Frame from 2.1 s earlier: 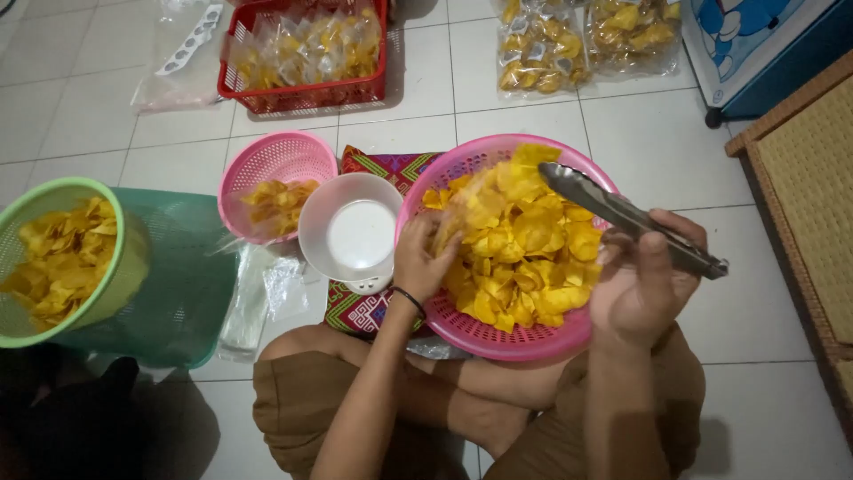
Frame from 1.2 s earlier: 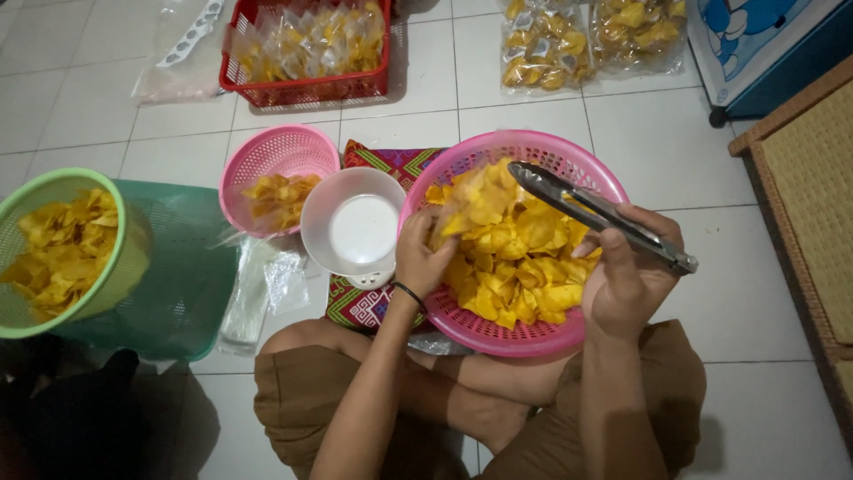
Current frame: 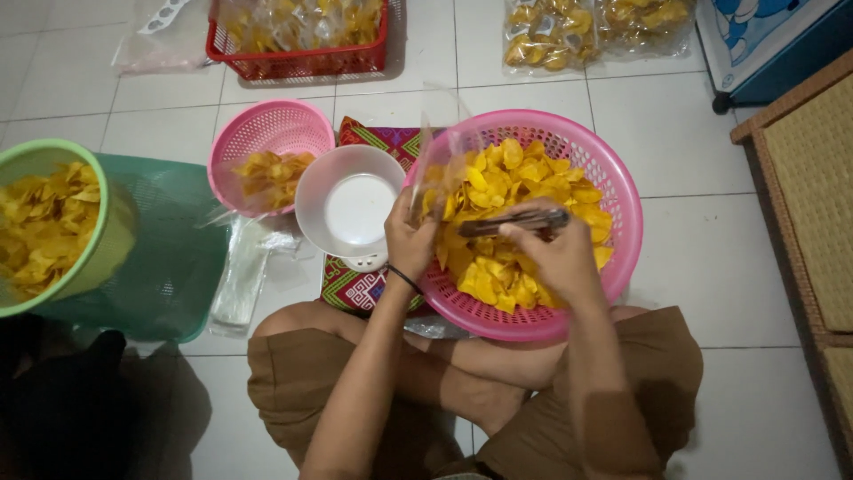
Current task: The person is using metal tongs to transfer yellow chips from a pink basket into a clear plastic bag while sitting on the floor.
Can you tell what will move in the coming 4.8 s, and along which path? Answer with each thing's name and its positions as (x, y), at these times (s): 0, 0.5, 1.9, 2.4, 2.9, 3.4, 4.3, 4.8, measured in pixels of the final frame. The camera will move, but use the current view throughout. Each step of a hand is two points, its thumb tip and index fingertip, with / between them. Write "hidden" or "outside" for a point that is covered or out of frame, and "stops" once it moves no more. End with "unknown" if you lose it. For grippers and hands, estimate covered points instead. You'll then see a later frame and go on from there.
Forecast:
metal tongs: (513, 223) (546, 202) (608, 187) (655, 195) (630, 196) (584, 197) (712, 228) (620, 215)
clear plastic bag with chips: (440, 163) (442, 163) (443, 167) (476, 180) (474, 184) (450, 164) (467, 181) (475, 187)
left hand: (441, 200)/(436, 190) (443, 199)/(438, 192) (445, 198)/(437, 195) (448, 227)/(444, 204) (455, 224)/(448, 201) (447, 204)/(438, 197) (447, 228)/(442, 199) (459, 226)/(448, 201)
right hand: (505, 233)/(509, 215) (534, 206)/(547, 189) (609, 185)/(628, 182) (679, 214)/(688, 193) (637, 210)/(660, 189) (571, 203)/(598, 184) (729, 249)/(755, 235) (621, 232)/(651, 211)

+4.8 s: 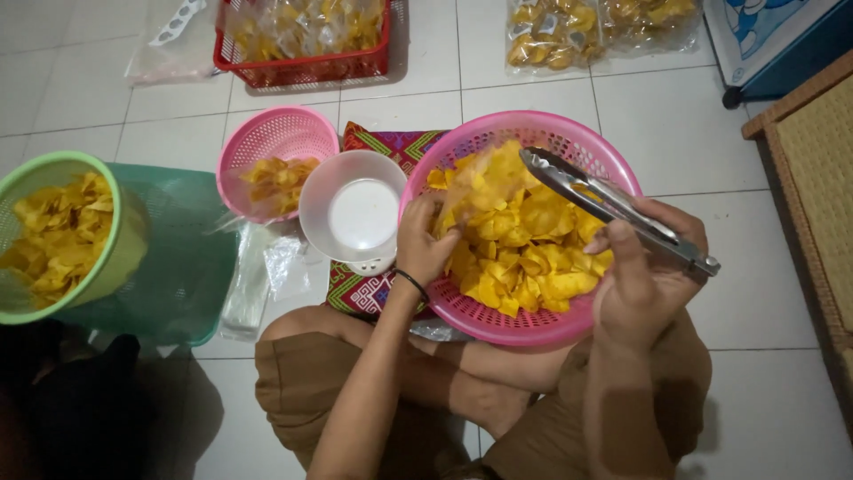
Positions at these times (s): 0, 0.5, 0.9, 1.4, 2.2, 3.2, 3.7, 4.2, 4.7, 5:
metal tongs: (616, 211) (619, 200) (606, 206) (629, 204) (629, 198) (613, 192) (624, 191) (571, 215) (500, 242) (473, 235)
clear plastic bag with chips: (475, 187) (425, 161) (482, 201) (489, 220) (366, 191) (366, 191) (366, 191) (374, 172) (354, 137) (411, 159)
left hand: (460, 226)/(449, 200) (454, 223)/(429, 169) (505, 257)/(474, 198) (477, 267)/(454, 235) (354, 258)/(342, 251) (393, 283)/(368, 284) (389, 273)/(378, 272) (392, 190)/(351, 165) (390, 152)/(351, 133) (443, 187)/(414, 156)
right hand: (616, 228)/(646, 206) (612, 224)/(651, 186) (605, 221)/(632, 192) (640, 210)/(650, 196) (638, 216)/(659, 183) (623, 210)/(646, 180) (632, 208)/(655, 175) (538, 235)/(564, 199) (494, 262)/(490, 230) (472, 253)/(468, 223)

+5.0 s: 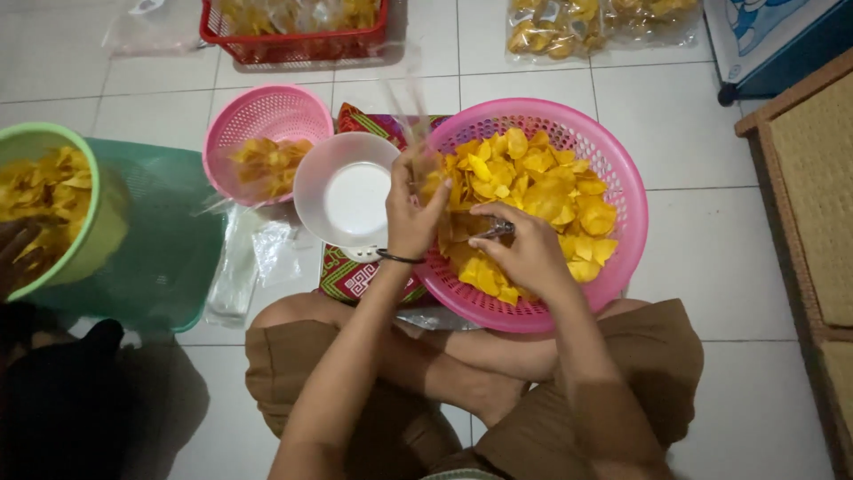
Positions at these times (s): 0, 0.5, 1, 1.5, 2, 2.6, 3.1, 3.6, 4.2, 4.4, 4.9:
metal tongs: (480, 229) (464, 208) (462, 212) (476, 239) (474, 245) (467, 226) (463, 216) (479, 208) (543, 171) (602, 153) (570, 162)
clear plastic bag with chips: (421, 149) (398, 147) (393, 145) (398, 141) (390, 144) (395, 141) (391, 138) (391, 138) (411, 155) (439, 156) (456, 159)
left hand: (450, 180)/(422, 146) (435, 178)/(407, 142) (437, 179)/(408, 142) (440, 178)/(414, 148) (434, 175)/(410, 150) (433, 175)/(407, 142) (433, 178)/(407, 144) (431, 176)/(408, 145) (448, 190)/(419, 150) (460, 196)/(438, 150) (463, 208)/(450, 156)
right hand: (478, 248)/(475, 217) (458, 228)/(458, 198) (455, 231)/(456, 205) (465, 253)/(472, 222) (460, 256)/(468, 220) (452, 247)/(454, 207) (457, 236)/(453, 206) (468, 223)/(472, 203) (547, 167)/(560, 159) (613, 165)/(632, 146) (564, 173)/(596, 149)

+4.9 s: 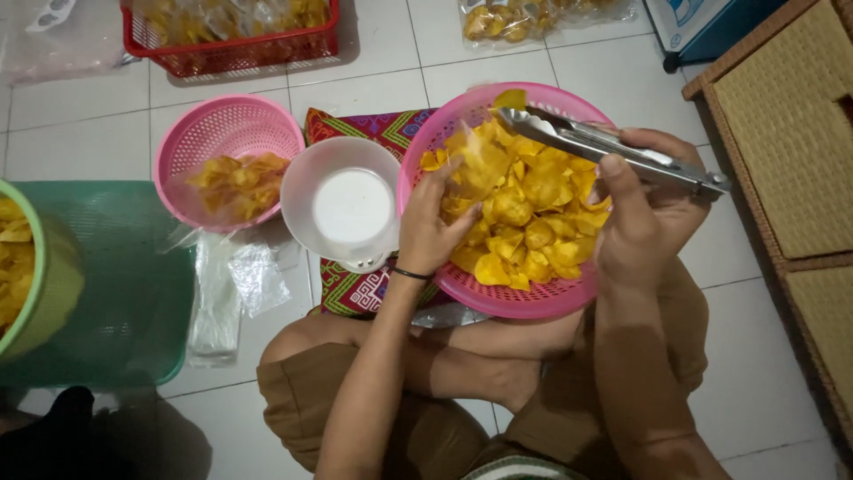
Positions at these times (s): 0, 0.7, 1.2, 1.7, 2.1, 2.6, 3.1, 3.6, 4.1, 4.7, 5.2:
metal tongs: (610, 152) (575, 215) (493, 246) (591, 218) (713, 183) (637, 176) (630, 176) (653, 185) (581, 236) (579, 240) (573, 240)
clear plastic bag with chips: (472, 160) (432, 156) (433, 154) (442, 162) (479, 169) (481, 174) (482, 175) (481, 168) (356, 157) (372, 181) (372, 181)
left hand: (477, 208)/(457, 157) (459, 193)/(424, 155) (462, 194)/(425, 153) (463, 200)/(431, 157) (485, 214)/(458, 165) (488, 217)/(464, 168) (487, 216)/(467, 171) (485, 213)/(463, 164) (379, 180)/(346, 167) (318, 252)/(310, 248) (361, 270)/(339, 250)
right hand: (605, 163)/(637, 136) (559, 228)/(578, 207) (484, 259)/(482, 235) (578, 231)/(593, 218) (707, 201)/(747, 171) (630, 195)/(661, 166) (619, 190)/(649, 165) (645, 201)/(675, 175) (564, 244)/(588, 227) stops

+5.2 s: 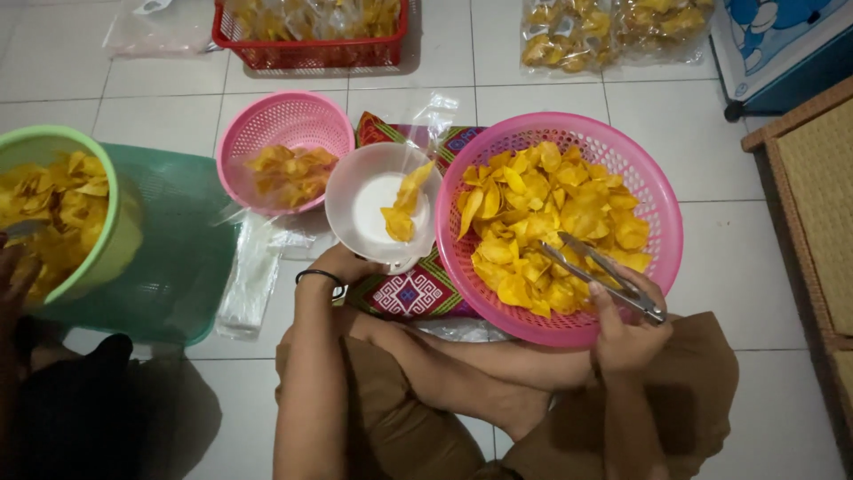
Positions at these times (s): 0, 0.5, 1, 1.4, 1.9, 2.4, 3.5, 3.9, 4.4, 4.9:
metal tongs: (604, 276) (615, 276) (623, 313) (622, 305) (561, 301) (607, 280) (583, 287) (588, 278) (751, 271) (731, 255)
clear plastic bag with chips: (409, 191) (409, 191) (409, 191) (409, 191) (403, 168) (409, 174) (466, 172) (476, 168) (530, 199) (543, 201)
left hand: (388, 273)/(371, 250) (382, 268)/(360, 252) (303, 215)/(289, 207) (403, 196)/(377, 169) (422, 191)/(391, 170) (443, 181)/(410, 150) (485, 203)/(472, 163) (495, 212)/(487, 185) (521, 232)/(507, 196) (526, 238)/(508, 198)
right hand: (592, 277)/(623, 266) (601, 282)/(632, 270) (596, 331)/(619, 302) (601, 308)/(614, 294) (540, 317)/(557, 278) (571, 281)/(592, 263) (562, 304)/(579, 262) (572, 290)/(577, 269) (747, 272)/(767, 265) (724, 265)/(768, 253)

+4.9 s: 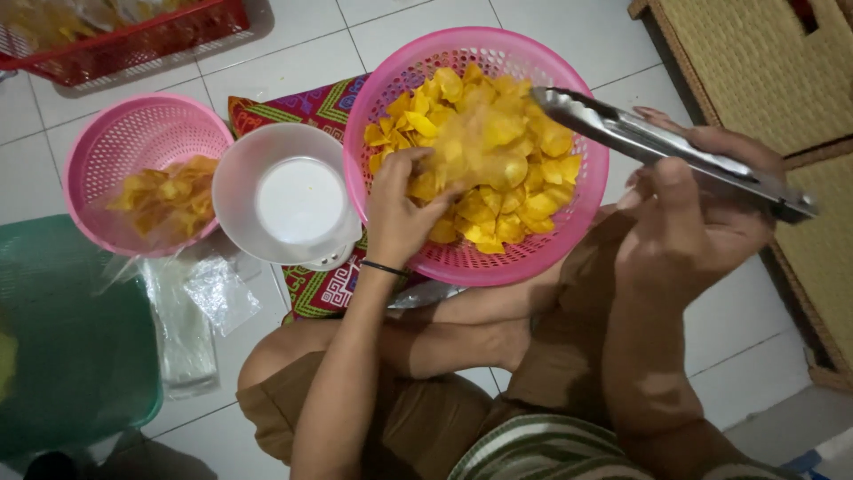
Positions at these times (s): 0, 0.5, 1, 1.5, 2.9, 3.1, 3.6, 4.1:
metal tongs: (669, 151) (543, 219) (511, 227) (552, 213) (501, 225) stops
clear plastic bag with chips: (464, 144) (419, 126) (414, 123) (404, 126) (409, 123) stops
left hand: (459, 191)/(426, 153) (445, 171)/(412, 165) (444, 172)/(412, 170) (430, 173)/(405, 154) (433, 166)/(415, 156) stops
right hand: (664, 163)/(705, 138) (512, 241)/(529, 204) (494, 249)/(503, 208) (545, 224)/(545, 198) (496, 246)/(490, 207) (505, 246)/(499, 204) (503, 248)/(498, 208) (500, 241)/(499, 213)

